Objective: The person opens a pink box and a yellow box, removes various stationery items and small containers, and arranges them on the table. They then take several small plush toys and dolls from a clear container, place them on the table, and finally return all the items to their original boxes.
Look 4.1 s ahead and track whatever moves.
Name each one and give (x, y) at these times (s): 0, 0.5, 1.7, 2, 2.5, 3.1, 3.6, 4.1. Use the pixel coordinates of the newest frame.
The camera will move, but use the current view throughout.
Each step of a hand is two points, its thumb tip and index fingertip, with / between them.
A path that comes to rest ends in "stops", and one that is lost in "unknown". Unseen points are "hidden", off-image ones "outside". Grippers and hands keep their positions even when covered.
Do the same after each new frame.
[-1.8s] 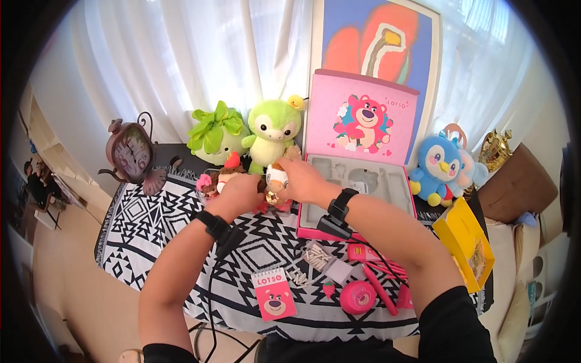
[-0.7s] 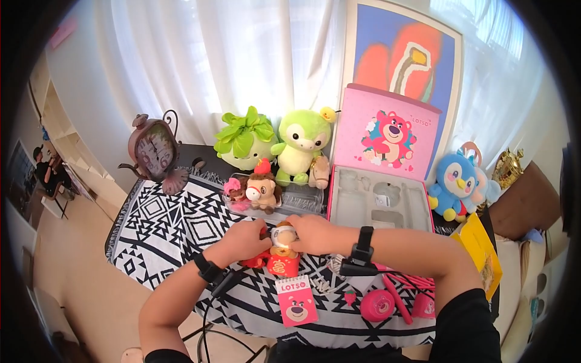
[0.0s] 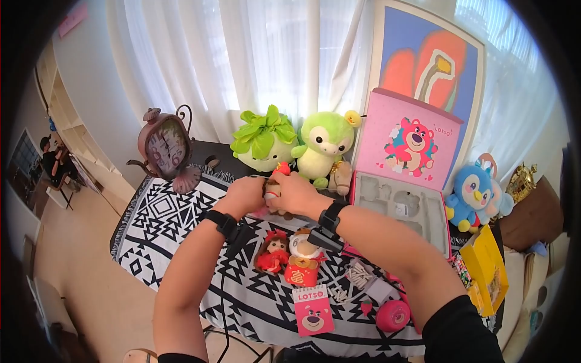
small doll in pink dress: (243, 196) (230, 198) (226, 232) (226, 239) stops
brown horse plush with red hat: (277, 191) (280, 190) (263, 293) stops
boxy pink pencil sharpener: (436, 317) (436, 317) (441, 317) (440, 316) (440, 316) (412, 231) (402, 234) (404, 233)
left hand: (262, 201)/(261, 187) (232, 192)/(225, 177) (276, 260)/(288, 253) (346, 325)/(362, 319) (395, 324)/(405, 313) (405, 245)/(413, 218) (394, 245)/(398, 233) (395, 302)/(406, 285)
right hand: (269, 207)/(273, 183) (277, 210)/(277, 171) (445, 314)/(449, 301) (436, 331)/(452, 305) (442, 329)/(452, 306) (420, 248)/(427, 226) (413, 250)/(415, 237) (398, 335)/(393, 304)

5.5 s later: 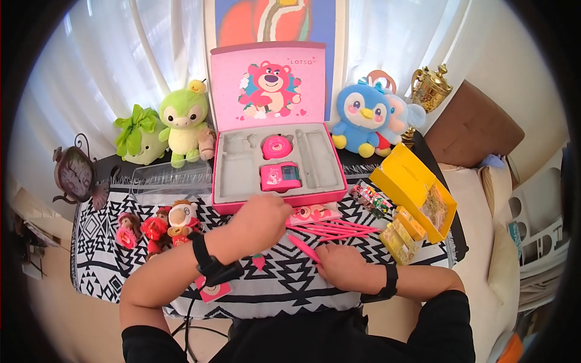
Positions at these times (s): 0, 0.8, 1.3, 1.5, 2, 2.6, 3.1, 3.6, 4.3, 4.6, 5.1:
pink electric eraser pen: (307, 250) (315, 150) (303, 153) (303, 158) stops
small strawberry eraser: (259, 262) (259, 262) (259, 262) (259, 262) (259, 262) hidden hidden (253, 141) stops
small clear case of eraser refills: (252, 236) (252, 236) (252, 236) (252, 236) (252, 236) (252, 236) (252, 236) (252, 236) (252, 236) (252, 236) (239, 241)
left hand: (279, 224)/(288, 214) (283, 189)/(287, 167) (284, 195)/(284, 180) (275, 196)/(275, 188) (247, 265)/(247, 260) (269, 276)/(273, 268) (243, 218)/(237, 198) (246, 232)/(241, 201) (207, 237)/(211, 228) (216, 262)/(218, 256) (219, 254)/(221, 248)
right hand: (316, 269)/(322, 257) (329, 174)/(327, 155) (300, 177)/(311, 171) (309, 181)/(317, 176) (330, 232)/(322, 221) (287, 272)/(281, 264) (259, 159)/(257, 155) (255, 137)/(254, 134) (238, 180)/(236, 175) (251, 259)/(253, 237) (268, 249)/(268, 239)

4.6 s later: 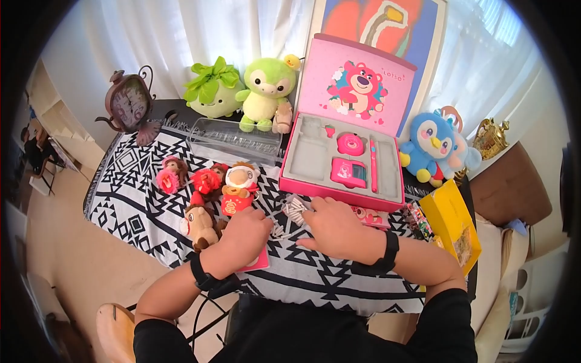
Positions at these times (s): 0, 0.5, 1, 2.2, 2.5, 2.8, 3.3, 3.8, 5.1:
small clear case of eraser refills: (298, 210) (310, 219) (328, 219) stops
left hand: (263, 234)/(267, 229) (267, 227)/(271, 222) (271, 225)/(275, 220) (307, 217)/(307, 217) (274, 214)/(276, 211) (269, 230)/(271, 227) (269, 232)/(271, 229) (304, 219)/(304, 215) (270, 230)/(267, 227)
right hand: (303, 241)/(312, 220) (321, 236)/(324, 227) (297, 244)/(291, 238) (314, 221)/(314, 219) (312, 228)/(315, 227) (285, 246)/(291, 243) (310, 234)/(309, 229) (323, 218)/(320, 216) (293, 231)/(290, 226)

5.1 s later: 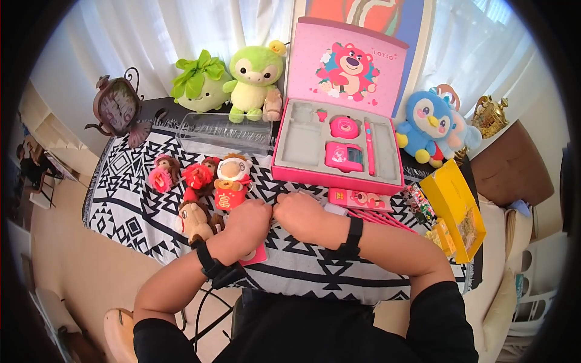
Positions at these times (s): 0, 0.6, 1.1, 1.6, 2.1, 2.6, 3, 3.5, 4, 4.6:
left hand: (266, 221)/(263, 218) (284, 208)/(279, 208) (295, 203)/(288, 202) (275, 222)/(271, 220) (266, 215)/(262, 215) (288, 205)/(283, 203) (301, 204)/(294, 203) (299, 210)/(298, 207) (273, 232)/(271, 228) (296, 206)/(293, 204)
right hand: (290, 221)/(286, 216) (329, 199)/(326, 197) (319, 200)/(318, 199) (304, 207)/(303, 204) (286, 235)/(285, 232) (322, 203)/(317, 200) (320, 205)/(319, 204) (324, 204)/(321, 202) (293, 247)/(290, 244) (315, 206)/(313, 204)

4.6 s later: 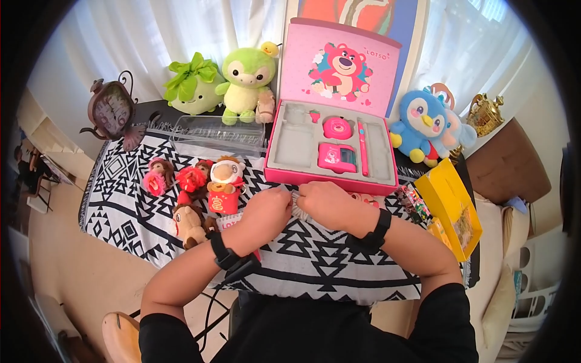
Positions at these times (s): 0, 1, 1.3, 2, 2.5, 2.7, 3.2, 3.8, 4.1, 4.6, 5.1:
small clear case of eraser refills: (300, 207) (325, 229) (335, 237) (314, 240) (321, 225) (327, 223) (331, 202) (316, 209) (299, 193) (291, 115) (295, 112)
pink Lotso spiral notepad: (233, 225) (233, 225) (233, 225) (233, 225) (233, 225) (233, 225) (233, 225) (233, 225) (233, 225) (227, 227) (248, 253)
left hand: (289, 208)/(286, 206) (286, 236)/(287, 221) (290, 241)/(296, 222) (280, 244)/(283, 231) (295, 254)/(300, 243) (299, 256)/(306, 244) (313, 249)/(322, 232) (307, 201)/(310, 198) (288, 183)/(297, 193) (258, 243)/(253, 221) (249, 231)/(235, 209)
right hand: (309, 208)/(306, 206) (338, 250)/(336, 227) (327, 273)/(323, 240) (306, 250)/(305, 225) (313, 226)/(312, 221) (320, 217)/(315, 217) (330, 197)/(319, 193) (321, 210)/(317, 192) (317, 211)/(301, 188) (301, 118)/(301, 115) (293, 152)/(279, 138)

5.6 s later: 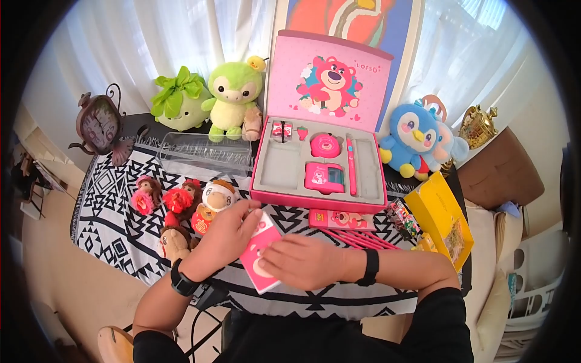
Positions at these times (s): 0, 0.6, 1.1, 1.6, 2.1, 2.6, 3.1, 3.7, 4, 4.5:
pink Lotso spiral notepad: (262, 253) (280, 162) stops
long pink Lotso pencil carton: (341, 220) (341, 220) (341, 220) (352, 221) (345, 225) (341, 230) (345, 245) (324, 252) (324, 251) (337, 266)
left hand: (258, 216)/(258, 207) (272, 211)/(267, 183) (275, 212)/(272, 184) (318, 231)/(322, 219) (313, 237)/(315, 218) (309, 243)/(313, 223) (311, 261)/(321, 238) (294, 265)/(300, 243) (294, 263)/(298, 242) (310, 279)/(316, 259)
right hand: (282, 272)/(263, 260) (286, 182)/(284, 171) (333, 186)/(331, 179) (393, 260)/(392, 254) (400, 255)/(400, 248) (404, 243)/(401, 236) (365, 238)/(365, 206) (395, 253)/(394, 249) (396, 248)/(397, 244) (378, 271)/(376, 255)

